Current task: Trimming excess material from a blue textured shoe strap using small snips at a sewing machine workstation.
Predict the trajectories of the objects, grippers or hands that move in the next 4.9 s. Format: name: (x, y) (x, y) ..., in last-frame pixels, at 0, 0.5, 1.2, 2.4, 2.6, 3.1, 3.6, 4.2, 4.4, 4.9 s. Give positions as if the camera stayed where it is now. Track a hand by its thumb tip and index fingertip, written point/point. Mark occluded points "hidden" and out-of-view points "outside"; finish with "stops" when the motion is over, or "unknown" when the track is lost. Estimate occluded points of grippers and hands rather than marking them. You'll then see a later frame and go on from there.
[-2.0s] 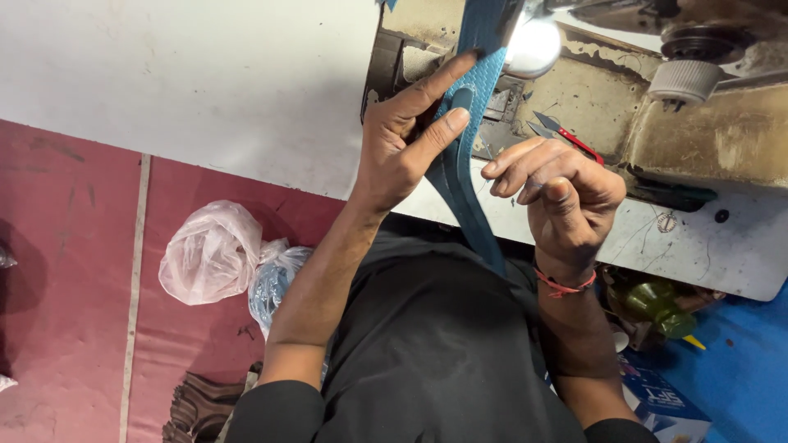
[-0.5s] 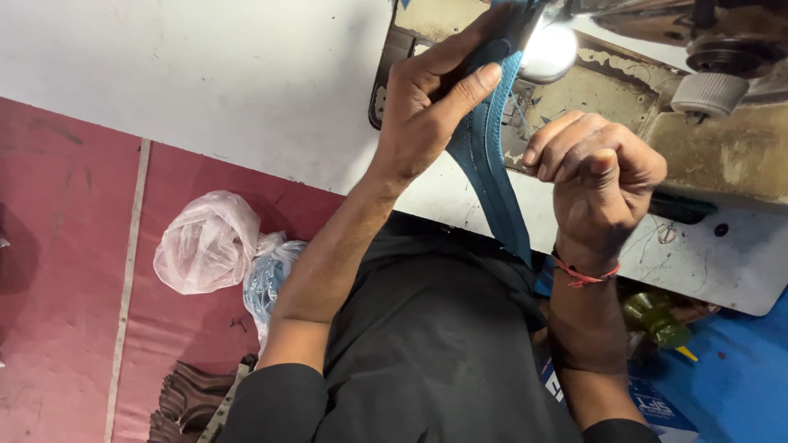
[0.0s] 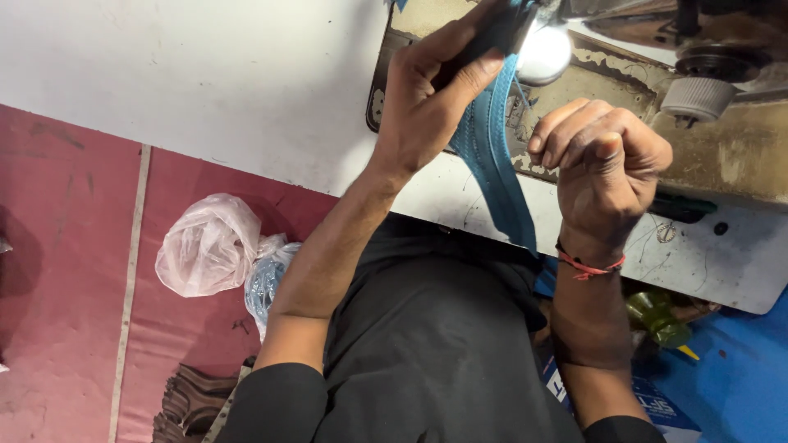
blue textured shoe strap: (485, 117) (485, 111) (474, 92) (481, 106) (481, 100) (473, 90) (476, 88) (479, 106) (478, 105) (483, 97)
left hand: (493, 60)/(496, 13) (492, 43)/(510, 18) (468, 151)/(443, 114) (485, 131)/(480, 77) (486, 121)/(479, 72) (485, 109)/(478, 54) (491, 93)/(489, 34) (492, 74)/(500, 17) (481, 58)/(491, 18) (497, 45)/(507, 34)
right hand: (617, 140)/(572, 167) (624, 157)/(582, 183) (587, 165)/(573, 190) (556, 170)/(559, 159) (569, 189)/(569, 184) (588, 202)/(587, 200) (583, 216)/(582, 211) (601, 226)/(601, 222) (597, 225)/(596, 220) (593, 229)/(591, 222)

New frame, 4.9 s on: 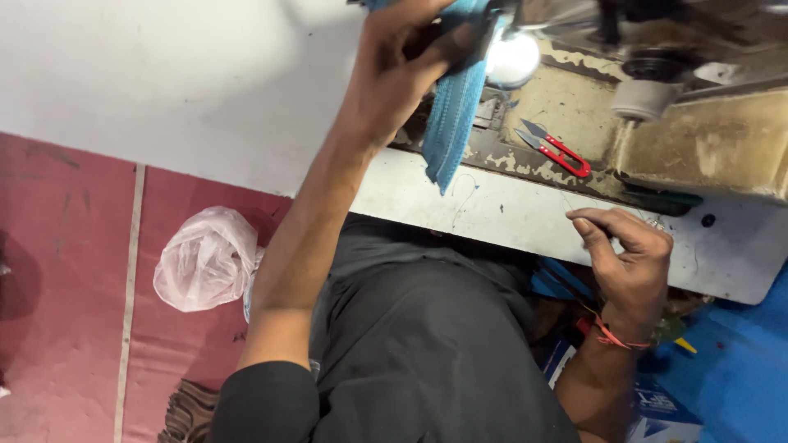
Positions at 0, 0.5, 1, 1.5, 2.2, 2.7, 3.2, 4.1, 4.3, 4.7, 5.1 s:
blue textured shoe strap: (457, 92) (463, 52) (468, 81) (464, 92) (460, 85) (462, 86) (464, 84) (466, 82) (466, 84) (471, 81) (477, 75)
thin blue trimmed thread: hidden (566, 157) (533, 138) (505, 105) (504, 101) (507, 102) (504, 102) (599, 229) (600, 231) (603, 229) (608, 230)
left hand: (466, 40)/(476, 28) (455, 115)/(452, 58) (450, 138)/(453, 72) (446, 137)/(453, 74) (449, 130)/(451, 71) (453, 112)/(450, 57) (461, 96)/(460, 33) (464, 62)/(459, 47) (461, 55)/(441, 69) (456, 45)/(420, 57) (447, 42)/(406, 55)
right hand: (579, 219)/(576, 212) (771, 272)/(717, 262) (723, 267)/(671, 254) (700, 263)/(654, 253) (679, 264)/(641, 254) (680, 266)/(649, 259) (669, 255)/(652, 269) (645, 246)/(639, 261) (645, 247)/(643, 258) (646, 255)/(652, 256) (647, 248)/(653, 252)

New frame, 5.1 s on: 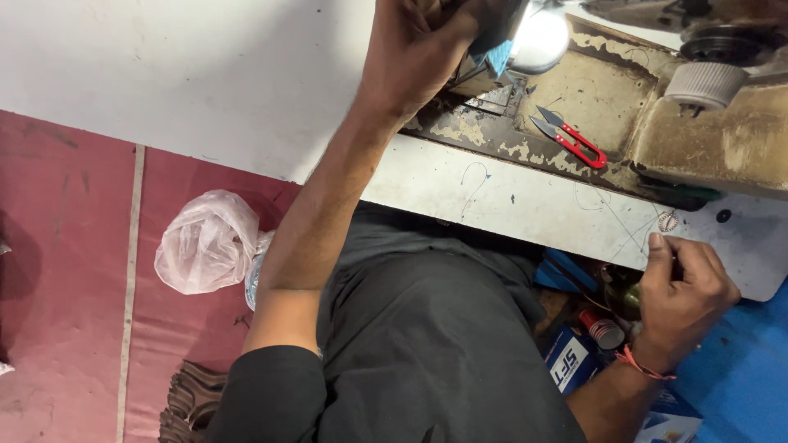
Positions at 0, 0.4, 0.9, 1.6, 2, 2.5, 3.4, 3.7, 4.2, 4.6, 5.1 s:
blue textured shoe strap: (495, 54) (501, 50) (500, 42) (509, 39) (510, 42) (514, 32) outside outside outside outside outside
thin blue trimmed thread: (619, 224) (525, 82) (589, 160) (609, 156) (631, 152) hidden hidden hidden hidden (478, 185) (468, 186)
left hand: (464, 18)/(421, 30) (466, 6)/(456, 36) (467, 4)/(469, 20) (468, 9)/(451, 28) outside/(455, 30) outside/(436, 24) outside/(452, 19) outside/(458, 12) outside/(490, 8) (473, 11)/outside (473, 185)/(497, 160)
right hand: (659, 243)/(665, 248) (680, 273)/(674, 279) (775, 296)/(752, 301) (532, 209)/(537, 210) (655, 180)/(622, 153) (565, 132)/(561, 171) (514, 179)/(507, 199) (513, 185)/(508, 193) (492, 198)/(485, 191) (493, 197)/(484, 187) (482, 198)/(469, 192)

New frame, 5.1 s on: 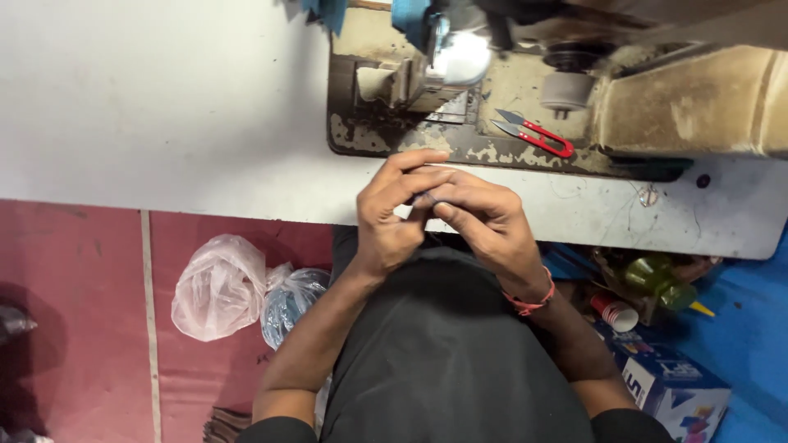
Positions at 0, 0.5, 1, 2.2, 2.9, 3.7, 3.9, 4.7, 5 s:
thin blue trimmed thread: (425, 199) (422, 225) (418, 206) (443, 181) (494, 190) (537, 197) (470, 202) hidden hidden
left hand: (432, 197)/(445, 171) (401, 224)/(419, 198) (398, 214)/(409, 193) (435, 189)/(435, 183) (584, 230)/(605, 209) (505, 204)/(527, 180) (435, 212)/(459, 185) unknown
right hand: (441, 208)/(427, 205) (436, 231)/(420, 220) (429, 225)/(416, 214) (587, 165)/(594, 155) (648, 221)/(685, 211) (641, 215)/(664, 201) (622, 207)/(640, 192) (558, 191)/(575, 171) (557, 190)/(574, 170)

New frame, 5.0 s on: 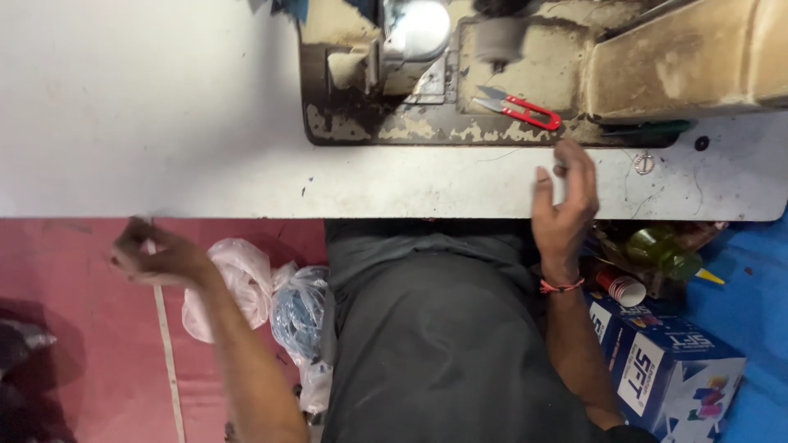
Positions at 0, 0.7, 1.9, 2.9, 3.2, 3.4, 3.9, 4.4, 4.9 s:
left hand: (136, 223)/(147, 232) (509, 218)/(514, 161) (490, 204)/(508, 172) (511, 212)/(517, 158) (498, 195)/(519, 155) (503, 184)/(525, 149) (509, 150)/(518, 137) (515, 161)/(519, 142) (527, 169)/(529, 164)
right hand: (545, 170)/(561, 147) (566, 166)/(585, 152) (561, 166)/(579, 153) (562, 167)/(579, 156) (560, 167)/(576, 157) (560, 169)/(573, 158) (541, 171)/(545, 149) (542, 163)/(543, 156) (546, 157)/(547, 156)

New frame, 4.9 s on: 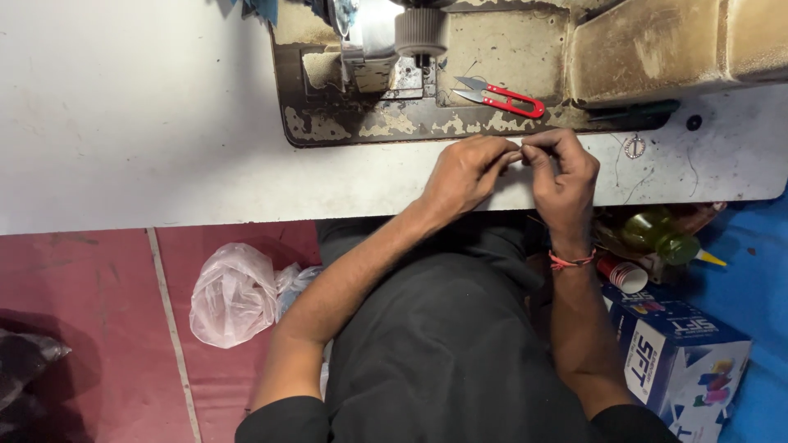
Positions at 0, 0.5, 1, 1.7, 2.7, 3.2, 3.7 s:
left hand: (512, 159)/(514, 153) (457, 145)/(465, 133) (420, 174)/(422, 174) (145, 251)/(156, 262) (344, 283)/(344, 287) (344, 279)/(344, 285) (348, 275)/(349, 285)
right hand: (530, 145)/(531, 144) (496, 143)/(495, 140) (437, 177)/(434, 167) (442, 159)/(442, 155) (437, 155)/(438, 151) (446, 149)/(445, 145) (448, 146)/(447, 141)

